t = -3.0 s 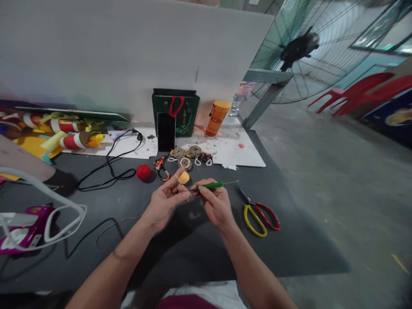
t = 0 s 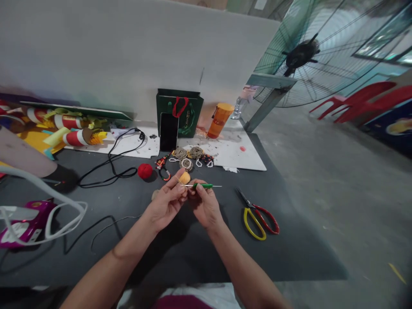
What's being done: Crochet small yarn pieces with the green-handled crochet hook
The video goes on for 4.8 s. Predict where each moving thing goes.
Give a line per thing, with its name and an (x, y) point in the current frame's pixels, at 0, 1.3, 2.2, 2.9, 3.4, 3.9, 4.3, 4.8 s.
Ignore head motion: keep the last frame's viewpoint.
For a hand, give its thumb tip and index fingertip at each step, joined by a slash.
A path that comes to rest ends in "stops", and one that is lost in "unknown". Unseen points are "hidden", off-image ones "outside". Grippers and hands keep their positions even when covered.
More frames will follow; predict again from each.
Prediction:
green-handled crochet hook: (204, 186) (208, 190) (214, 186) (213, 188) (205, 206) (218, 189) (221, 188) (225, 189)
left hand: (186, 187)/(185, 170) (189, 187)/(179, 164) (189, 192)/(189, 172) (188, 189)/(183, 166) (188, 187)/(179, 167) (188, 188)/(186, 172) (189, 188)/(186, 172) (191, 189)/(181, 166)
right hand: (197, 186)/(195, 185) (197, 186)/(197, 186) (204, 187)/(202, 188) (201, 188)/(200, 188) (189, 194)/(188, 192) (204, 187)/(202, 186) (209, 185)/(206, 186) (212, 184)/(208, 184)

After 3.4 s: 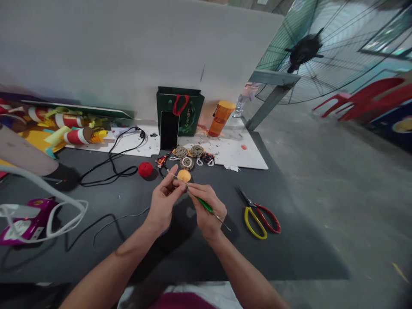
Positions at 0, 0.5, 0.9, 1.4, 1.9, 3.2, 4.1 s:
green-handled crochet hook: (205, 205) (219, 188) (222, 186) (226, 187) (216, 188) (207, 203) (211, 183)
small yellow yarn crochet piece: (186, 185) (188, 187) (189, 187) (190, 188) (192, 193) (189, 186) (190, 190)
left hand: (188, 185)/(180, 166) (189, 187)/(186, 171) (189, 187)/(187, 170) (191, 188)/(182, 164) (192, 194)/(191, 170) (189, 187)/(182, 163) (190, 192)/(198, 186)
right hand: (189, 193)/(188, 191) (205, 185)/(203, 185) (210, 183)/(207, 185) (213, 182)/(209, 183) (205, 186)/(200, 190) (191, 193)/(189, 188) (202, 180)/(197, 187)

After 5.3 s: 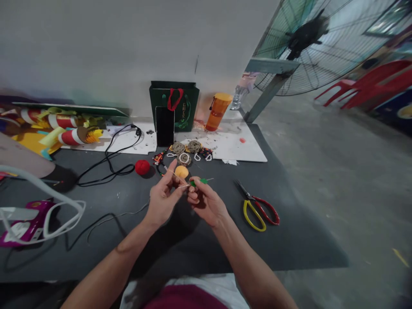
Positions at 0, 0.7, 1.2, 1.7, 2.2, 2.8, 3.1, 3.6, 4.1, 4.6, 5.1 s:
green-handled crochet hook: (200, 182) (198, 200) (202, 190) (209, 185) (217, 186) (220, 189) (221, 191) (221, 187) (222, 190) (219, 181) (216, 186)
left hand: (188, 185)/(176, 158) (187, 185)/(178, 164) (183, 182)/(179, 164) (186, 186)/(185, 169) (186, 187)/(188, 172) (186, 193)/(193, 177) (186, 194)/(194, 179) (186, 195)/(195, 178) (186, 194)/(194, 178) (183, 190)/(191, 172) (188, 191)/(183, 161)
right hand: (195, 180)/(193, 181) (184, 190)/(184, 190) (187, 186)/(190, 185) (198, 184)/(198, 182) (205, 185)/(205, 184) (207, 187)/(207, 189) (208, 189)/(207, 190) (206, 187)/(207, 189) (208, 189)/(206, 191) (208, 180)/(209, 179) (200, 184)/(200, 184)

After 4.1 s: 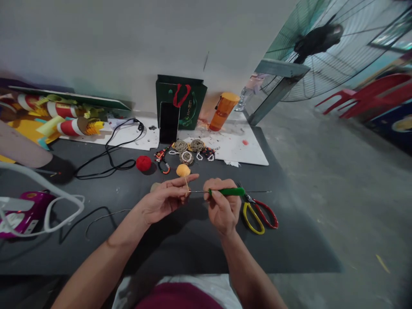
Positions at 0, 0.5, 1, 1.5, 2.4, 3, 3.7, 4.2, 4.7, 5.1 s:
green-handled crochet hook: (228, 191) (225, 182) (221, 187) (225, 184) (210, 189) (199, 186) (223, 204) (221, 186) (211, 196) (202, 199)
small yellow yarn crochet piece: (188, 192) (187, 190) (190, 188) (191, 192) (183, 177) (173, 173) (181, 195) (190, 192) (189, 177) (180, 185)
left hand: (190, 193)/(198, 177) (188, 189)/(195, 171) (192, 190)/(187, 160) (193, 192)/(190, 161) (187, 181)/(184, 158) (173, 172)/(169, 154) (186, 192)/(178, 166) (191, 194)/(191, 168) (186, 177)/(178, 164) (178, 191)/(181, 187)
right hand: (213, 189)/(212, 191) (213, 180)/(214, 179) (205, 184)/(204, 184) (205, 182)/(207, 182) (185, 176)/(187, 184) (179, 172)/(179, 181) (201, 197)/(201, 193) (195, 189)/(193, 187) (195, 184)/(192, 183) (187, 191)/(182, 191)

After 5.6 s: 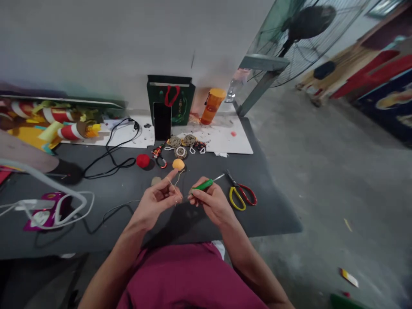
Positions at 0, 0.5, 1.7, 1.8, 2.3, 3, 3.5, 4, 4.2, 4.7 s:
green-handled crochet hook: (205, 185) (207, 202) (216, 193) (218, 192) (220, 193) (214, 190) (221, 188) (217, 186) stops
small yellow yarn crochet piece: (182, 197) (183, 187) (189, 192) (189, 192) (191, 194) (191, 194) (190, 197) (190, 201) stops
left hand: (183, 195)/(179, 170) (186, 187)/(173, 165) (189, 190)/(186, 173) (189, 191)/(187, 174) (193, 194)/(187, 172) (192, 193)/(190, 177) (191, 196)/(192, 181) (192, 201)/(197, 186) (192, 202)/(198, 187) (192, 201)/(196, 185)
right hand: (191, 190)/(194, 189) (191, 195)/(190, 195) (199, 191)/(201, 191) (203, 190)/(204, 191) (205, 192)/(205, 193) (201, 190)/(202, 190) (208, 189)/(209, 192) stops

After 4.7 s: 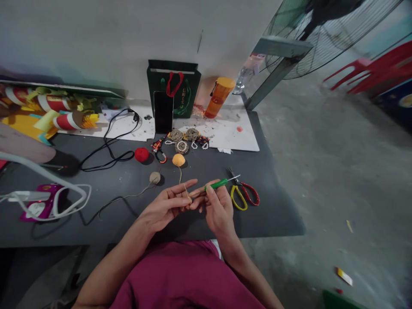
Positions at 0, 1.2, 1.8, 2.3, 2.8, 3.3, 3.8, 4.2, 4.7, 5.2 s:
green-handled crochet hook: (218, 184) (216, 179) (206, 176) (207, 168) (223, 186) (218, 216) (214, 248) (222, 250) (214, 200) (204, 187)
small yellow yarn crochet piece: (191, 200) (188, 177) (183, 177) (182, 175) (189, 186) (204, 216) (193, 225) (193, 244) (197, 199) (190, 174)
left hand: (191, 201)/(196, 183) (191, 173)/(185, 151) (186, 175)/(181, 151) (184, 172)/(178, 150) (191, 186)/(190, 156) (203, 224)/(212, 183) (194, 227)/(193, 219) (191, 240)/(194, 219) (200, 199)/(197, 170) (193, 174)/(182, 153)
right hand: (208, 186)/(207, 189) (207, 175)/(206, 179) (196, 173)/(195, 174) (205, 177)/(205, 162) (224, 183)/(215, 182) (221, 213)/(214, 213) (211, 243)/(200, 232) (214, 244)/(198, 247) (207, 201)/(200, 195) (194, 180)/(193, 177)

